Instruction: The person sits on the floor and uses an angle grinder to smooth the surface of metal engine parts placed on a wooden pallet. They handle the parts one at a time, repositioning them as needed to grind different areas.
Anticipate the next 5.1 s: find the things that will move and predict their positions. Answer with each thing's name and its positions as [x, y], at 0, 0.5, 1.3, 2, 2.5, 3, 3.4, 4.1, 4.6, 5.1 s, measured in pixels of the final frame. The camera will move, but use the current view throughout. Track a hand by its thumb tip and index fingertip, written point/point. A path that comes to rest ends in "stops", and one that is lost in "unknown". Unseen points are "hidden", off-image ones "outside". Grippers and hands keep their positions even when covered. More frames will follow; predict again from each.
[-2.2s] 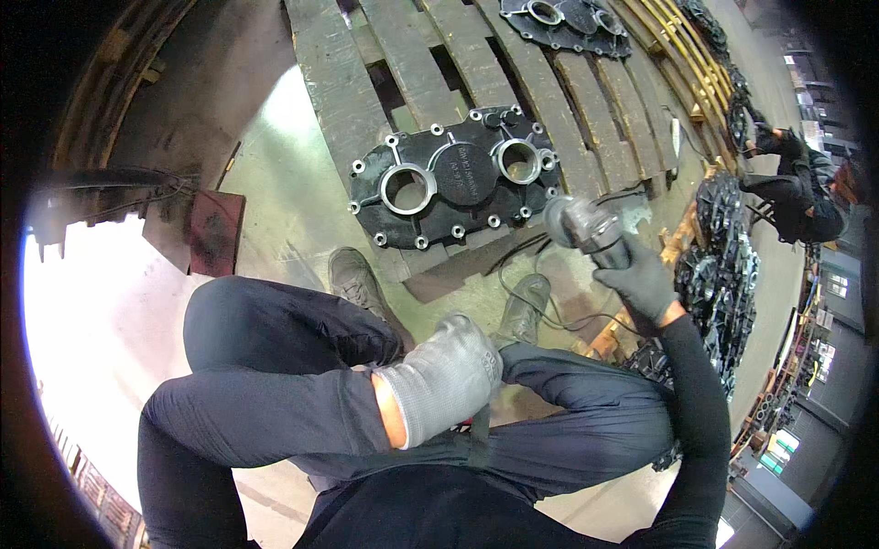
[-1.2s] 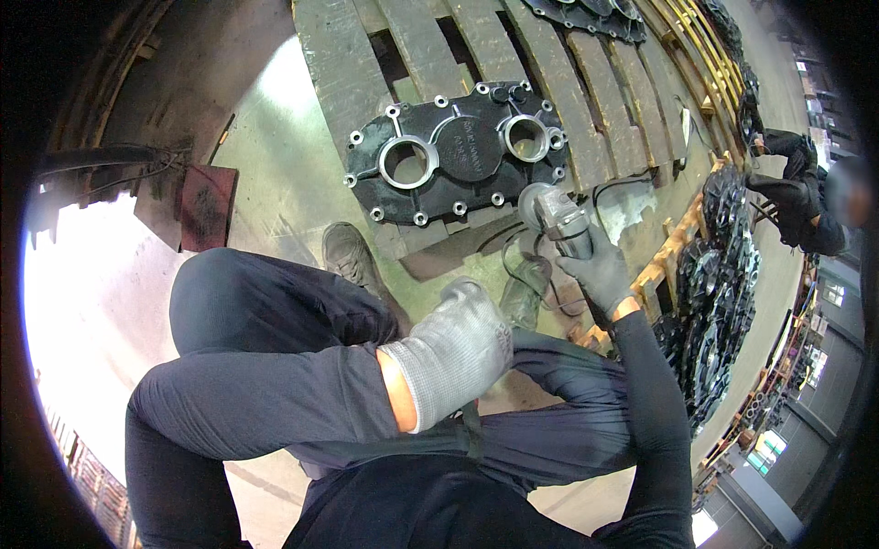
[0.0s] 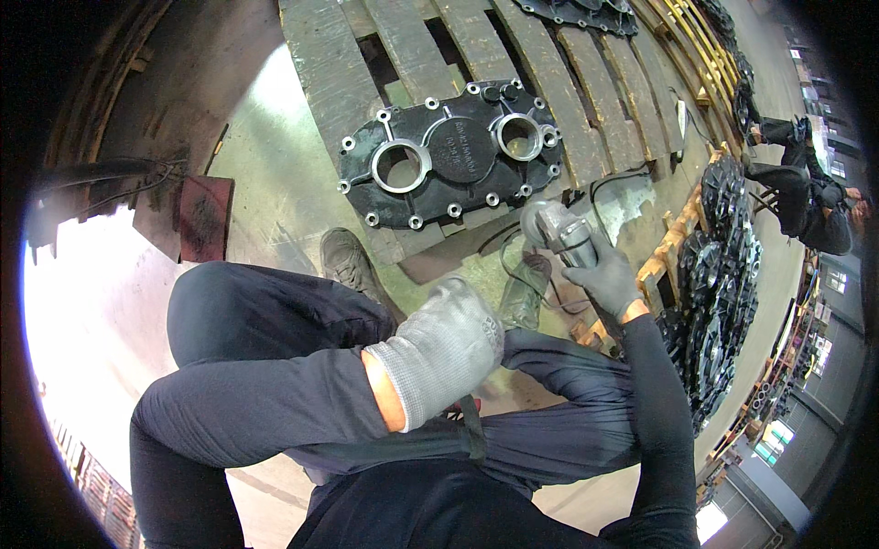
angle grinder: [575, 248] [605, 223] [602, 229] [546, 257] [540, 255] [539, 249] [528, 275] [534, 263] [526, 281] [514, 272]
left hand: [468, 349]/[466, 333] [468, 340]/[465, 326] [469, 346]/[466, 331] [465, 373]/[462, 361] [466, 358]/[458, 349] [473, 356]/[463, 347] [468, 372]/[459, 354] [468, 382]/[460, 361] [468, 375]/[461, 351] [472, 370]/[469, 358]
right hand: [571, 272]/[585, 238] [591, 241]/[605, 219] [589, 247]/[601, 228] [533, 281]/[555, 240] [528, 276]/[549, 235] [527, 274]/[550, 237] [514, 300]/[533, 259] [518, 281]/[535, 256] [509, 303]/[525, 263] [500, 295]/[518, 255]

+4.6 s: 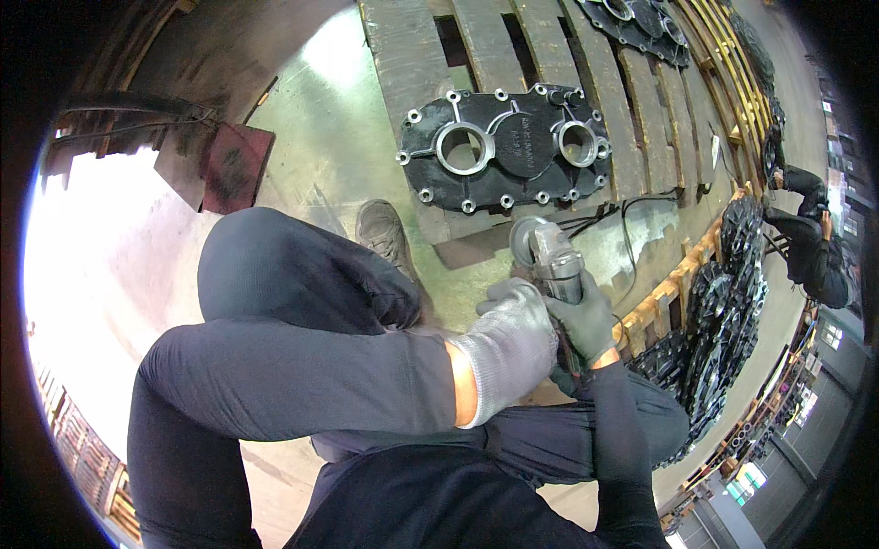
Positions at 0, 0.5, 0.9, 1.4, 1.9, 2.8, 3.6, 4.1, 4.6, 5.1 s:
angle grinder: [563, 280] [552, 270] [547, 264] [544, 267] [544, 264] [542, 275] [509, 262] stops
left hand: [506, 362]/[503, 337] [512, 358]/[510, 345] [513, 353]/[512, 341] [514, 354]/[513, 339] [517, 353]/[516, 340] [518, 351]/[516, 339] [519, 344]/[518, 333] [526, 344]/[522, 331] [529, 348]/[527, 336] [530, 348]/[528, 336]
right hand: [545, 299]/[563, 263] [537, 290]/[557, 255] [530, 285]/[551, 252] [528, 286]/[550, 251] [527, 284]/[549, 252] [523, 296]/[544, 260] [487, 294]/[502, 254] [488, 296]/[503, 258] [492, 292]/[506, 254] [494, 288]/[508, 252]

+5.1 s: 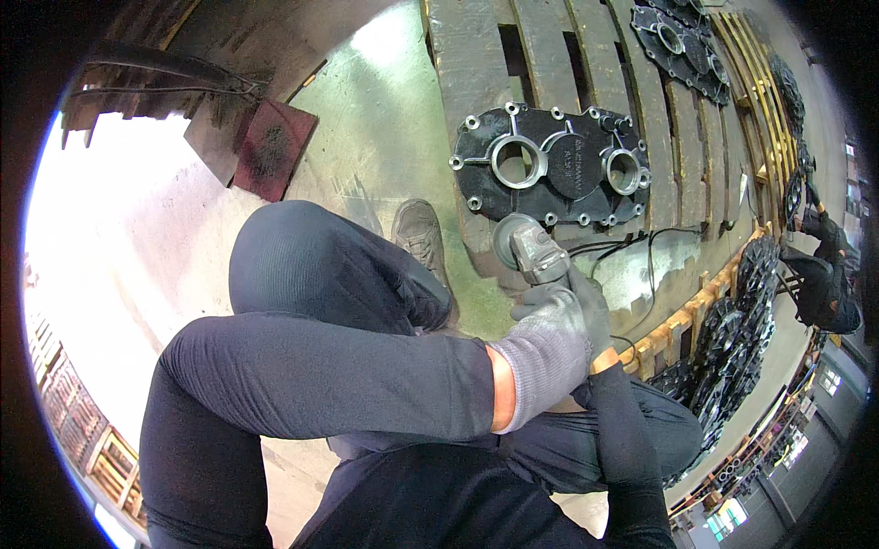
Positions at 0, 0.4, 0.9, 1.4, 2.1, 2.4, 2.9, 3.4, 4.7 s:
angle grinder: [551, 274] [534, 277] [515, 268] [521, 264] [517, 265] [521, 279] [515, 274] [504, 260] [477, 228]
right hand: [530, 303]/[546, 269] [528, 307]/[546, 269] [499, 295]/[523, 242] [498, 292]/[521, 241] [500, 293]/[520, 241] [509, 304]/[527, 259] [497, 299]/[518, 253] [487, 288]/[507, 235] [458, 252]/[484, 211]

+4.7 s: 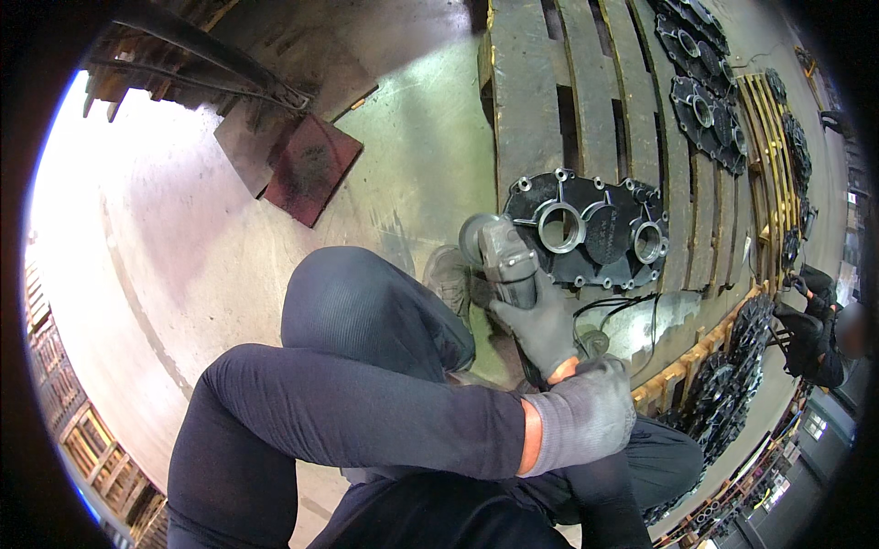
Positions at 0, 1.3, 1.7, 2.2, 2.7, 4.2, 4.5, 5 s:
angle grinder: [514, 285] [513, 292] [501, 301] [511, 289] [513, 314] [742, 377] stops
black metal engine cover: [591, 231] [591, 231] [591, 231] [591, 231] [591, 231] [578, 220] [577, 228] [574, 211]
left hand: [586, 414]/[582, 408] [580, 414]/[581, 406] [578, 413]/[580, 404] [582, 416]/[583, 411] [579, 410]/[584, 399] [613, 209]/[612, 203] [609, 231]/[607, 227] [538, 248]/[547, 244]
right hand: [495, 307]/[521, 269] [492, 311]/[515, 283] [483, 325]/[506, 289] [490, 312]/[517, 273] [497, 329]/[524, 297] [762, 364]/[747, 355] [759, 364]/[744, 355] [749, 366]/[737, 358]

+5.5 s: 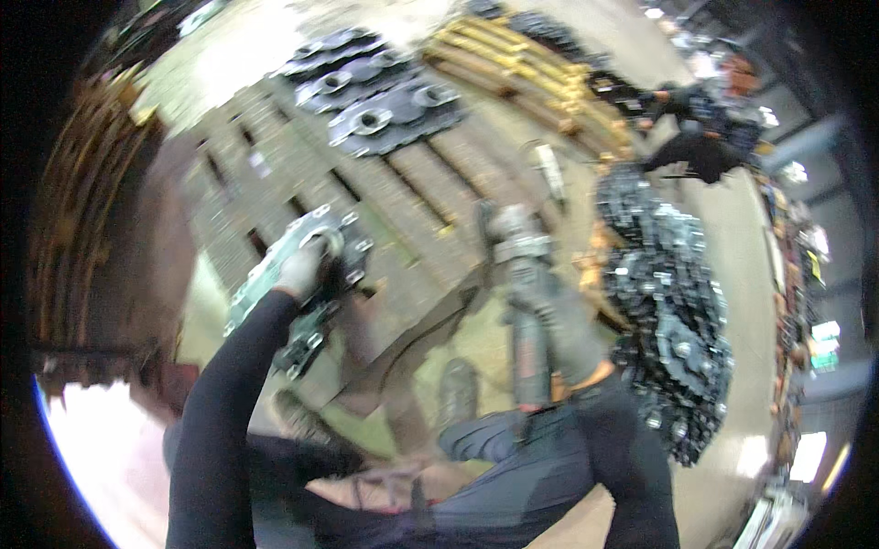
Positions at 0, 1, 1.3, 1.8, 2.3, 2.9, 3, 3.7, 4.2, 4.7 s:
angle grinder: [526, 295] [500, 296] [460, 283] [434, 296] [432, 292] [426, 288] [429, 289] [422, 289] [426, 288] [417, 289]
black metal engine cover: [298, 288] [296, 307] stops
left hand: [315, 262]/[319, 252] [368, 383]/[362, 377] [400, 445]/[394, 440] [402, 460]/[395, 449] [399, 455]/[391, 447] [393, 452]/[385, 446] [392, 451]/[384, 445] [394, 454]/[389, 439] [396, 455]/[396, 446] [395, 449]/[386, 445]
right hand: [505, 292]/[507, 285] [474, 295]/[483, 278] [447, 304]/[455, 266] [432, 317]/[436, 278] [428, 315]/[429, 271] [424, 310]/[426, 267] [424, 311]/[427, 268] [421, 311]/[426, 272] [427, 311]/[432, 273] [418, 311]/[418, 266]

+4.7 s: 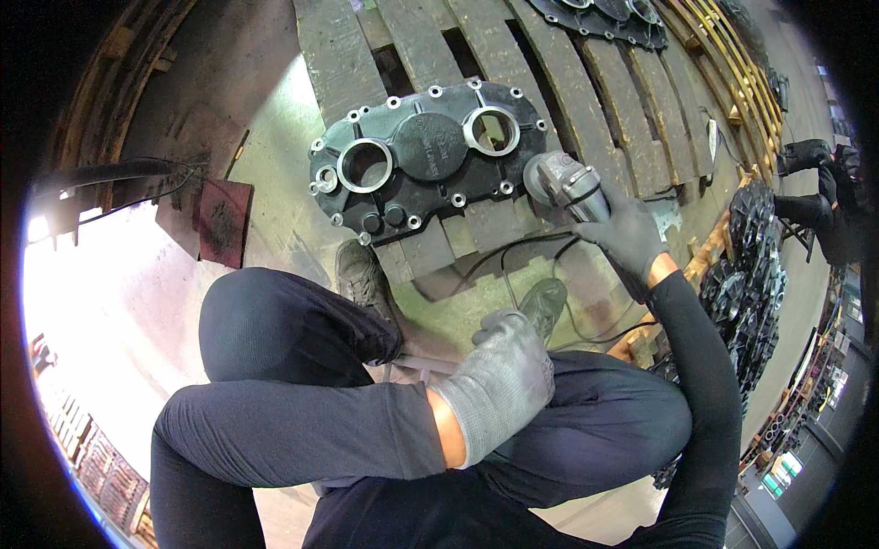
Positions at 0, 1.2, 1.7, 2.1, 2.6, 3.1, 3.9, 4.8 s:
angle grinder: [588, 203] [609, 220] [596, 265] [566, 241] [564, 241] [562, 242] [519, 248] [526, 256]
right hand: [581, 229]/[597, 178] [599, 242]/[613, 207] [578, 284]/[597, 243] [554, 269]/[576, 221] [551, 265]/[569, 220] [550, 267]/[570, 228] [512, 274]/[529, 230] [517, 283]/[535, 239]

